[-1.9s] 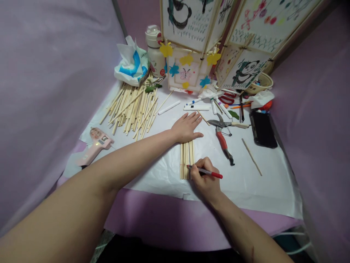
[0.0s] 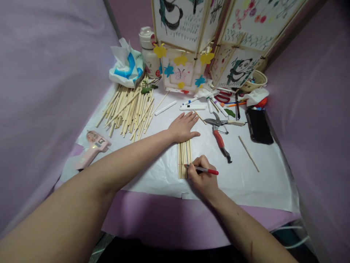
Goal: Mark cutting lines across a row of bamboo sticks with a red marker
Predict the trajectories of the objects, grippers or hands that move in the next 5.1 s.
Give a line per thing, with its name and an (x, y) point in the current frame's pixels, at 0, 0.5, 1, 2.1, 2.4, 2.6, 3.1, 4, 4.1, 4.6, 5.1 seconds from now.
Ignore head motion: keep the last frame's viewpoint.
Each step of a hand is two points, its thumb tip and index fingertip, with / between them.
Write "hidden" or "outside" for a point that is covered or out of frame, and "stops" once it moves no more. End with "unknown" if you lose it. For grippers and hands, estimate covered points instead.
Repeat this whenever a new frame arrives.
red marker: (203, 169) (207, 168) (205, 168) (206, 168) (210, 169) (214, 168) (199, 196) (199, 194) (199, 195) (221, 176) (209, 173)
right hand: (191, 164)/(197, 171) (194, 163)/(200, 170) (193, 164)/(198, 171) (194, 164)/(199, 170) (196, 163)/(202, 171) (199, 162)/(205, 171) (194, 190)/(187, 180) (193, 189)/(186, 182) (195, 188)/(186, 181) (206, 169)/(197, 165) (196, 166)/(200, 172)

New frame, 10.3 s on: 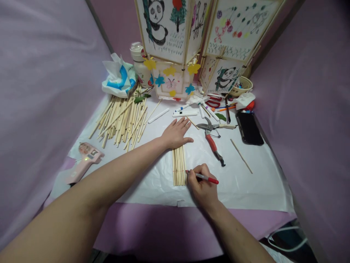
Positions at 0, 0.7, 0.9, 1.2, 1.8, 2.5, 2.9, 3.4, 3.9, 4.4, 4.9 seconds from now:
red marker: (203, 177) (205, 177) (204, 177) (204, 177) (207, 180) (193, 194) (192, 194) (190, 194) (207, 186) (231, 156) (234, 155)
short bamboo stick: (242, 156) (242, 156) (242, 156) (242, 156) (242, 156) (242, 156) (242, 156) (242, 156) (242, 156) (245, 153) (249, 151)
right hand: (191, 170)/(195, 178) (192, 170)/(196, 178) (191, 170)/(196, 178) (192, 171)/(196, 178) (197, 172)/(195, 174) (184, 187)/(184, 187) (182, 187)/(180, 185) (185, 185)/(179, 174) (198, 183)/(195, 179) (240, 159)/(224, 151) (253, 161)/(250, 161)

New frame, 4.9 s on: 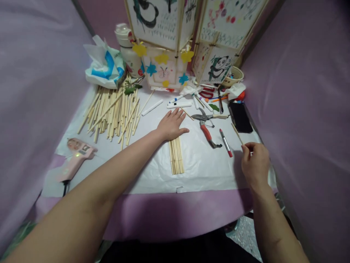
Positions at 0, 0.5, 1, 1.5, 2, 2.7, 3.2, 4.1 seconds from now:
short bamboo stick: (239, 137) (173, 176) (173, 174) (173, 173) (241, 141) (231, 148) stops
right hand: (242, 146)/(240, 147) (190, 173)/(188, 177) (190, 170)/(190, 176) (191, 169)/(191, 176) (244, 153)/(245, 154) (177, 185)/(174, 165) (180, 179)/(174, 164) (219, 154)/(215, 147)

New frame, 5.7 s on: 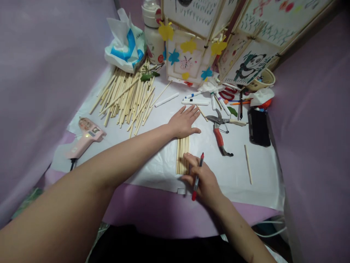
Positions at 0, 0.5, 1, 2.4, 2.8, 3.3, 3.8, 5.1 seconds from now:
red marker: (198, 177) (183, 187) (163, 178) (180, 203) (242, 173) (227, 158) stops
short bamboo stick: (248, 164) (248, 164) (248, 164) (248, 164) (248, 164) (252, 161) (184, 192) (178, 170)
left hand: (201, 131)/(201, 112) (201, 131)/(201, 112) (201, 130)/(200, 112) (206, 145)/(209, 126) stops
right hand: (185, 178)/(185, 178) (170, 188)/(170, 187) (159, 189)/(158, 180) (163, 216)/(166, 202) (231, 171)/(229, 166) (249, 163)/(251, 158) (203, 182)/(199, 183) (189, 172)/(193, 180)

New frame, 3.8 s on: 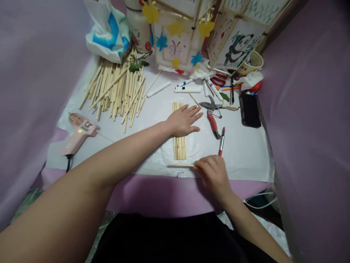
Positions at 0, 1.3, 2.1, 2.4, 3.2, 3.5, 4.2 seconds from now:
short bamboo stick: (182, 166) (175, 150) (177, 150) (176, 151) (175, 154) (177, 159) (180, 164)
right hand: (200, 164)/(197, 165) (187, 157)/(191, 163) stops

